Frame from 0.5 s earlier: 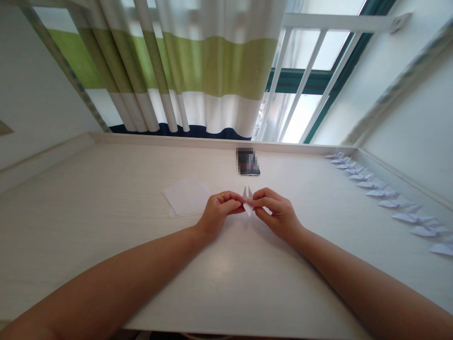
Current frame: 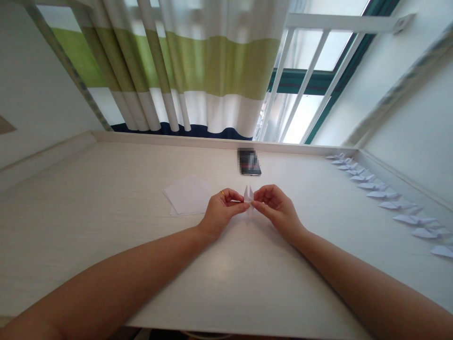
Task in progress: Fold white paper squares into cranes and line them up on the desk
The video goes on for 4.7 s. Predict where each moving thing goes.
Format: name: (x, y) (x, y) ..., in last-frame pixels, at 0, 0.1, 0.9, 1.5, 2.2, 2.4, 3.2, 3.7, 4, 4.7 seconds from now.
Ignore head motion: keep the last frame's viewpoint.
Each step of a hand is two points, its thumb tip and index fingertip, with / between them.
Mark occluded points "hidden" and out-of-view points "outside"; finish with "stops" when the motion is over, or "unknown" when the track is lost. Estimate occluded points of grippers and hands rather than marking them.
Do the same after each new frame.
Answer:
white paper crane: (248, 199) (248, 200) (251, 203) (249, 203) (248, 209) (248, 209) (245, 215) (243, 217) (244, 217) (249, 212)
left hand: (250, 204)/(241, 200) (249, 204)/(238, 200) (251, 206)/(230, 199) (251, 205)/(234, 195) (250, 206)/(239, 191) (250, 206)/(238, 193) (250, 201)/(244, 206) (247, 197)/(243, 201) (245, 195)/(242, 197) (254, 207)/(254, 206)
right hand: (253, 202)/(254, 198) (251, 202)/(253, 203) (253, 205)/(255, 210) (250, 207)/(254, 211) (250, 210)/(252, 213) (249, 210)/(252, 213) (247, 212)/(251, 216) (245, 215)/(251, 220) (244, 215)/(250, 219) (261, 199)/(256, 196)

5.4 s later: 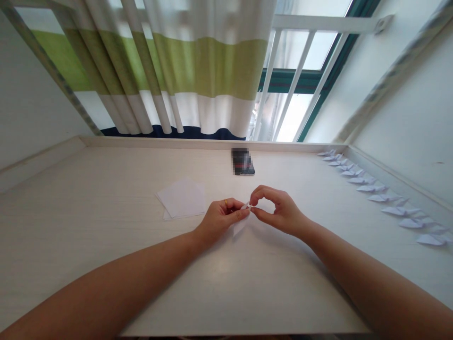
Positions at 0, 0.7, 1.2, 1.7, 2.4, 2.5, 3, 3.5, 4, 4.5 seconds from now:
right hand: (253, 208)/(253, 208) (254, 209)/(252, 213) (251, 208)/(245, 209) (250, 203)/(249, 208) (252, 211)/(253, 214) (252, 211)/(252, 215) (256, 212)/(255, 214) (253, 213)/(255, 218) (249, 211)/(250, 218) (252, 207)/(251, 211)

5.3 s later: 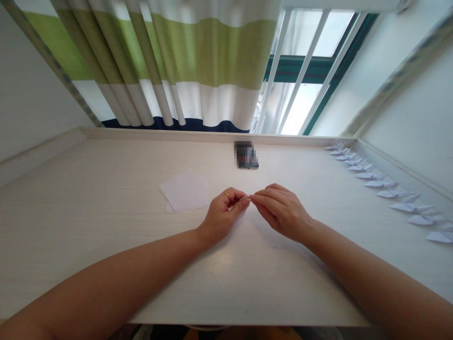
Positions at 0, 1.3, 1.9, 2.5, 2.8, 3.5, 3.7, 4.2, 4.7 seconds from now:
white paper crane: (246, 206) (244, 212) (250, 206) (254, 210) (253, 210) (254, 209) (252, 208) (243, 215) (246, 211)
left hand: (250, 199)/(247, 201) (252, 202)/(249, 202) (251, 205)/(254, 205) (254, 210)/(258, 209) (254, 209)/(257, 209) (256, 212)/(257, 213) (255, 208)/(254, 209) (250, 200)/(250, 202) (251, 203)/(251, 204)
right hand: (256, 203)/(249, 199) (256, 205)/(253, 207) (257, 195)/(257, 204) (257, 206)/(257, 212) (257, 206)/(257, 212) (257, 209)/(258, 214) (258, 203)/(255, 213) (251, 200)/(247, 201) (252, 198)/(252, 205)

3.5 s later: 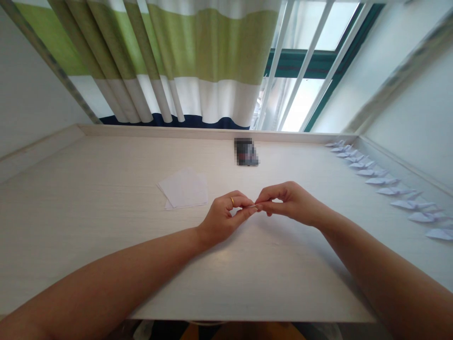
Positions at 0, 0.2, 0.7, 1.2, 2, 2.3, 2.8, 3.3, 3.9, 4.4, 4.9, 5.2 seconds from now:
white paper crane: (254, 207) (251, 205) (243, 213) (246, 209) (244, 211) (248, 203) (246, 203) (247, 209) (248, 205) (248, 205) (252, 196) (251, 197)
left hand: (256, 209)/(257, 210) (255, 206)/(254, 207) (250, 197)/(250, 199) (251, 200)/(250, 201) (251, 198)/(249, 200) (255, 204)/(251, 200) (253, 201)/(250, 198) (254, 204)/(251, 202) (254, 203)/(252, 200) (253, 201)/(251, 201) (252, 194)/(253, 202) (252, 197)/(248, 208)
right hand: (257, 206)/(258, 211) (258, 200)/(255, 210) (251, 198)/(247, 199) (252, 195)/(252, 203) (250, 195)/(251, 199) (255, 192)/(256, 199) (259, 192)/(252, 189) (263, 197)/(255, 195) (253, 194)/(254, 198) (252, 199)/(253, 200) (258, 198)/(260, 204) (257, 187)/(249, 203)

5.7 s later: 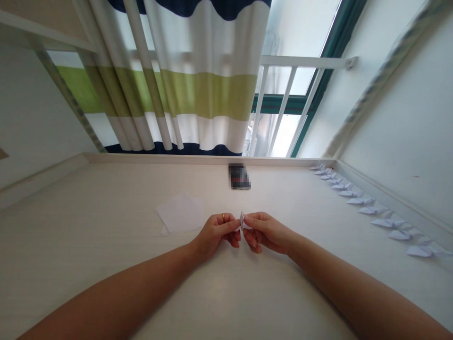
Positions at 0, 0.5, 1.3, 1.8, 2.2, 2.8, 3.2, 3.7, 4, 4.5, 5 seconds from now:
white paper crane: (241, 224) (242, 226) (240, 223) (239, 221) (240, 222) (236, 218) (241, 217) (244, 215) stops
left hand: (242, 220)/(238, 230) (242, 219)/(241, 235) (237, 215)/(237, 231) (235, 215)/(234, 227) (234, 215)/(234, 228) (232, 212)/(230, 224) (238, 212)/(239, 223) (235, 213)/(235, 228) (234, 213)/(233, 223) (237, 216)/(234, 221) (232, 215)/(229, 223)
right hand: (243, 214)/(243, 235) (241, 219)/(249, 234) (248, 212)/(260, 239) (254, 210)/(263, 236) (257, 211)/(259, 230) (263, 196)/(261, 221) (247, 219)/(240, 208) (248, 215)/(242, 214) (251, 212)/(244, 210) (251, 212)/(244, 212) (252, 211)/(243, 208)

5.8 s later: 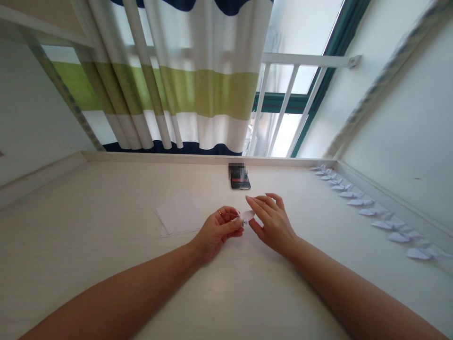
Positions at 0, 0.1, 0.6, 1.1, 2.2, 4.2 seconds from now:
white paper crane: (245, 218) (244, 217) (243, 216) (241, 221) (313, 166) (305, 159)
right hand: (251, 214)/(244, 198) (254, 211)/(246, 198) (253, 210)/(247, 201) (243, 219)/(247, 220) (311, 168)/(315, 167) unknown

